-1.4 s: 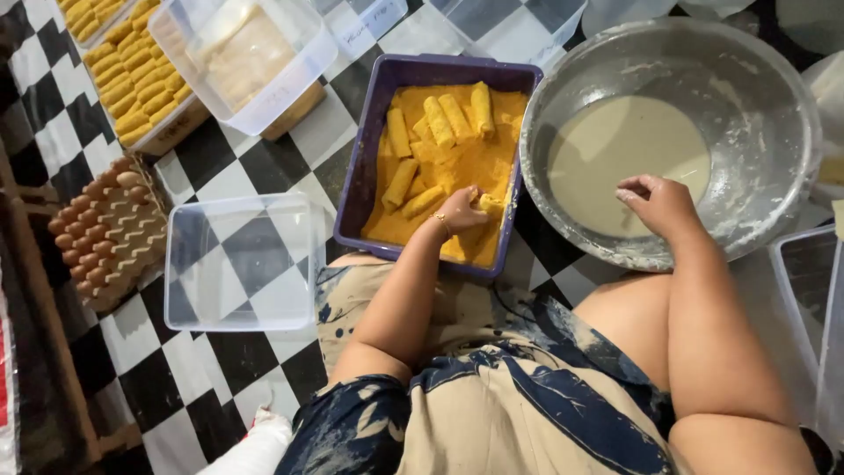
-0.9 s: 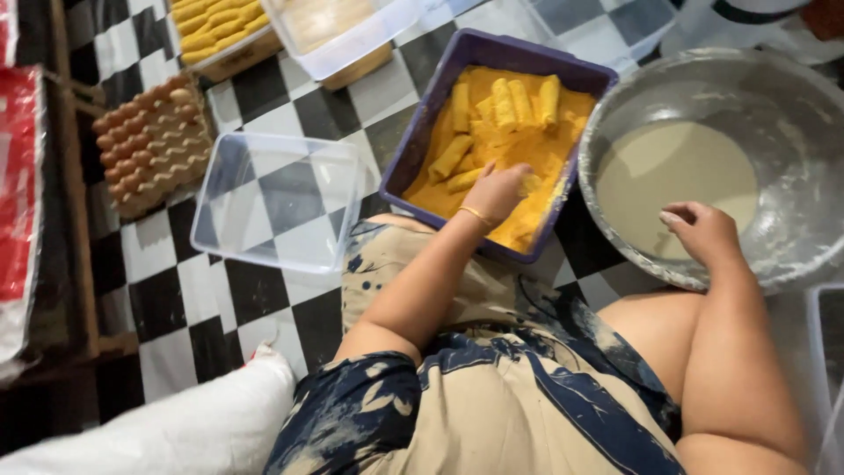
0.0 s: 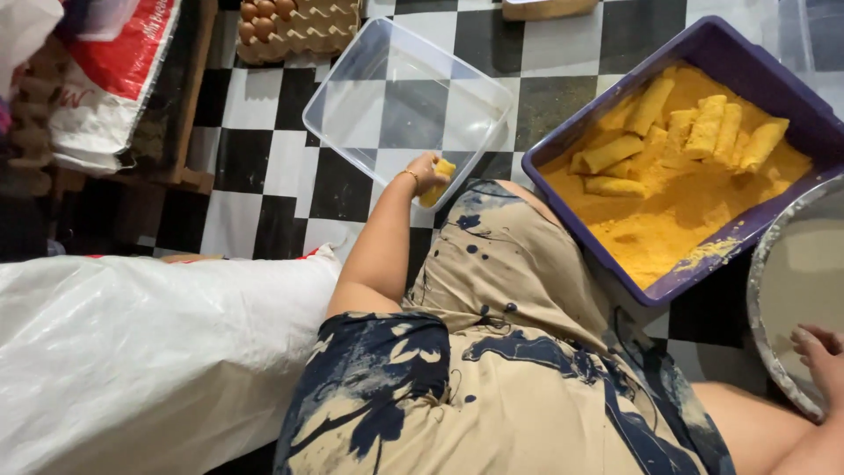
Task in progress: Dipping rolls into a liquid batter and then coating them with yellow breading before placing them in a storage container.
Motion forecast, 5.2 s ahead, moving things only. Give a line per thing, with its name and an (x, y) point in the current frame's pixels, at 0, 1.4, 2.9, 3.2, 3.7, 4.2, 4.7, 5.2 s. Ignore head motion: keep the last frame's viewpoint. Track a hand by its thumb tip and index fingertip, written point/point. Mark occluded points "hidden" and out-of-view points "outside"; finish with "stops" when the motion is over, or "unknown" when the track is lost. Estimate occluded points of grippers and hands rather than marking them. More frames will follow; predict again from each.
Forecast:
yellow breaded roll: (438, 181) (468, 187) stops
yellow breaded roll: (612, 153) (624, 161) (453, 179) stops
yellow breaded roll: hidden hidden (608, 182) (622, 160) (555, 117) (445, 157) (443, 170) (443, 170)
yellow breaded roll: (615, 187) (615, 187) (615, 187) (615, 187) (615, 187) (615, 187) (617, 201) (623, 221)
left hand: (445, 183)/(441, 164) (608, 162)/(626, 149) (594, 193)/(591, 174) (615, 167)/(615, 148) (549, 128)/(555, 100) (443, 170)/(439, 152) (602, 206)/(595, 205) (618, 243)/(613, 219)
right hand: (799, 330)/(800, 325) (792, 347)/(793, 345) (791, 343)/(790, 341) (788, 344)/(788, 344) (779, 341)/(779, 344) (782, 341)/(782, 341) (783, 348)/(785, 348) (784, 350)/(784, 351)

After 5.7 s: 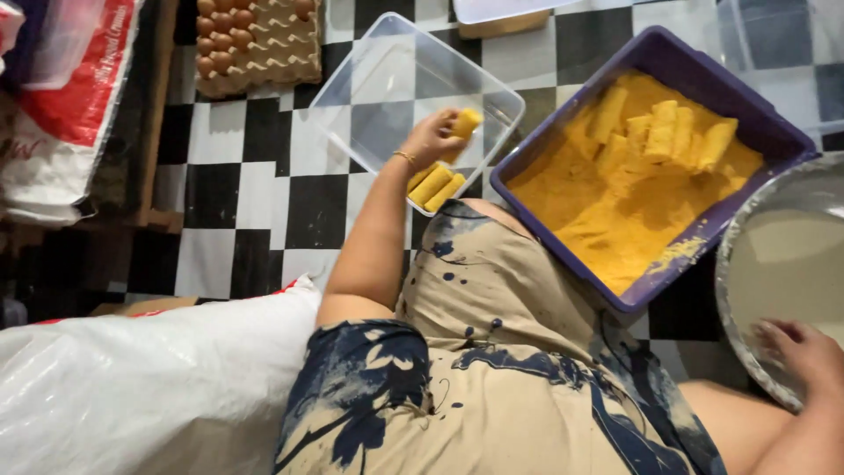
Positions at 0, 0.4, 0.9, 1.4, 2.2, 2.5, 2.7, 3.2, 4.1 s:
yellow breaded roll: (460, 132) (406, 166) (401, 173) stops
yellow breaded roll: (608, 115) (608, 115) (607, 114) (599, 126) (388, 150) (390, 163) stops
yellow breaded roll: (612, 154) (612, 154) (612, 154) (612, 154) (612, 154) (612, 154) (603, 165) (617, 161) (387, 122)
left hand: (463, 146)/(464, 117) (407, 171)/(401, 170) (604, 124)/(590, 108) (586, 149)/(591, 111) (408, 142)/(397, 132) (584, 152)/(582, 130) (599, 183)/(592, 153) (606, 170)/(607, 157) (386, 137)/(385, 115)
right hand: (768, 326)/(765, 327) (765, 330)/(767, 332) (755, 343)/(757, 346) (758, 341)/(755, 341) (751, 336)/(756, 338) (752, 342)/(753, 341) (756, 343)/(756, 346) (751, 340)/(749, 339) (757, 335)/(753, 336)

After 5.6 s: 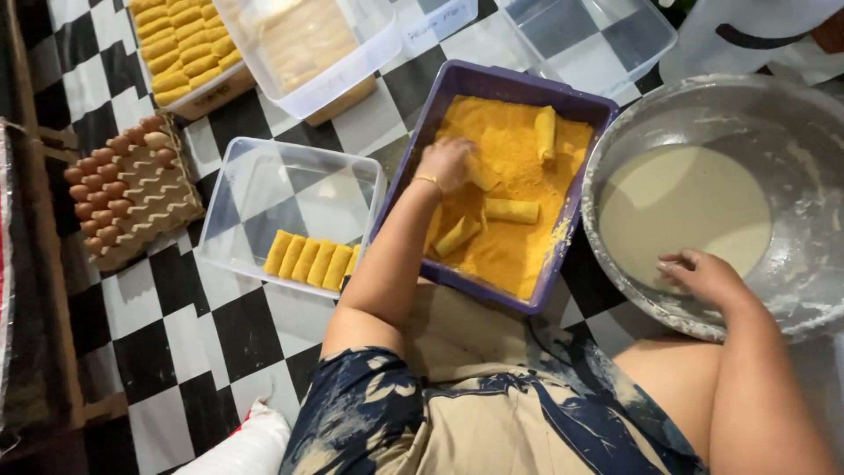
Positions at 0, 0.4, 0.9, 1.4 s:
yellow breaded roll: (477, 170) (466, 181) (356, 167) (277, 200)
left hand: (460, 163)/(473, 156) (465, 189)/(465, 166) (352, 177)/(348, 151) (281, 204)/(275, 207)

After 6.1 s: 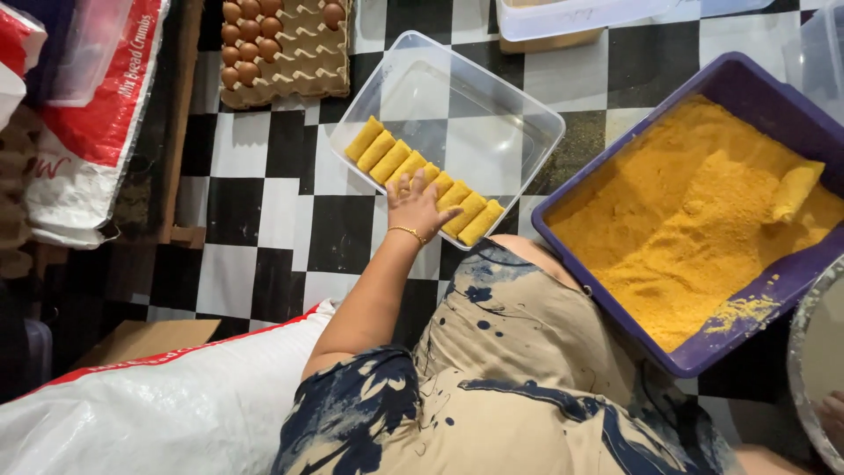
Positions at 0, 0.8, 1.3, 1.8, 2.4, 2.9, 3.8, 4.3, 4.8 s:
yellow breaded roll: (794, 191) (794, 191) (794, 191) (778, 199) (557, 134) (501, 173) hidden hidden hidden
left hand: (460, 208)/(434, 184) (406, 154)/(377, 154) (711, 174)/(697, 168) (757, 217)/(783, 192) (550, 140)/(548, 105) (497, 180)/(504, 150) (548, 183)/(549, 159) (578, 231)/(582, 209) (568, 239)/(574, 223)

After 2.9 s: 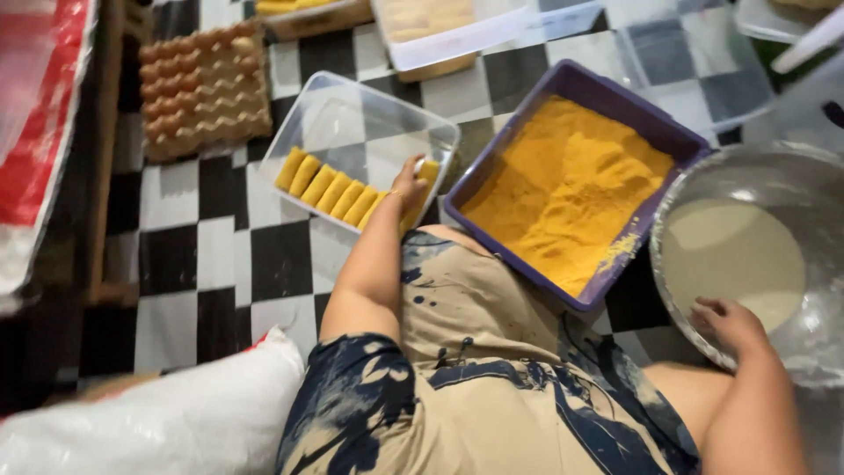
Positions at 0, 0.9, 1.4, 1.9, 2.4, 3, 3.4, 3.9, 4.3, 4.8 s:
yellow breaded roll: (425, 178) hidden hidden hidden hidden (423, 200) stops
spring roll: hidden hidden hidden hidden hidden outside (683, 249) stops
spring roll: hidden outside outside outside outside outside (706, 295) (721, 275) (714, 272) (759, 279)
spring roll: hidden outside outside outside outside outside (735, 267) (769, 260) stops
spring roll: hidden hidden hidden hidden hidden outside (833, 217) outside outside outside
spring roll: hidden hidden hidden hidden hidden outside (779, 256) outside (836, 278) (836, 278)
left hand: (422, 184)/(423, 158) (458, 173)/(453, 152) (491, 208)/(490, 190) (483, 216)/(485, 201) (490, 222)/(492, 208) (576, 187)/(575, 166) (584, 190)/(585, 171) (587, 189)/(584, 173) (590, 184)/(591, 147) (595, 212)/(581, 194)
right hand: (699, 306)/(698, 305) outside outside outside outside outside (698, 289)/(723, 257) (795, 273)/(828, 255) (709, 280)/(725, 258) (766, 263)/(748, 262)

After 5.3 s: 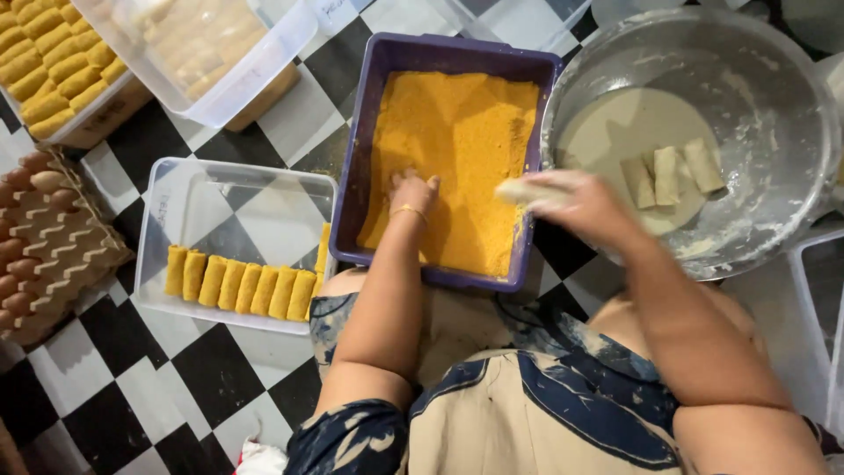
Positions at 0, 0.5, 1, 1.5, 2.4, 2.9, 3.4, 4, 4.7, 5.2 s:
spring roll: (580, 184) (580, 184) (588, 170) (602, 160) (484, 199) (486, 205) (504, 109) stops
spring roll: (527, 193) (489, 191) (494, 179) (474, 132) (469, 126) stops
spring roll: (638, 182) (638, 182) (638, 182) (638, 182) (642, 178) (636, 175) (700, 135) (498, 217) (488, 182) (447, 101)
spring roll: (666, 175) (666, 175) (666, 175) (666, 175) (666, 175) (666, 175) (666, 175) (666, 175) (668, 166) (699, 154)
left hand: (443, 181)/(419, 179) (489, 208)/(467, 185) (488, 157)/(493, 159) (468, 162)/(442, 134) (491, 194)/(472, 187) (493, 206)/(482, 188) (456, 178)/(426, 156) (499, 217)/(488, 195) (482, 161)/(478, 163) (442, 137)/(420, 110)
right hand: (539, 210)/(534, 180) (597, 181)/(597, 165) (595, 188)/(601, 163) (588, 159)/(601, 120) (646, 178)/(654, 171) (645, 179)/(659, 168) (678, 131)/(706, 105) (597, 151)/(589, 141) (640, 187)/(652, 164) (679, 136)/(690, 126)

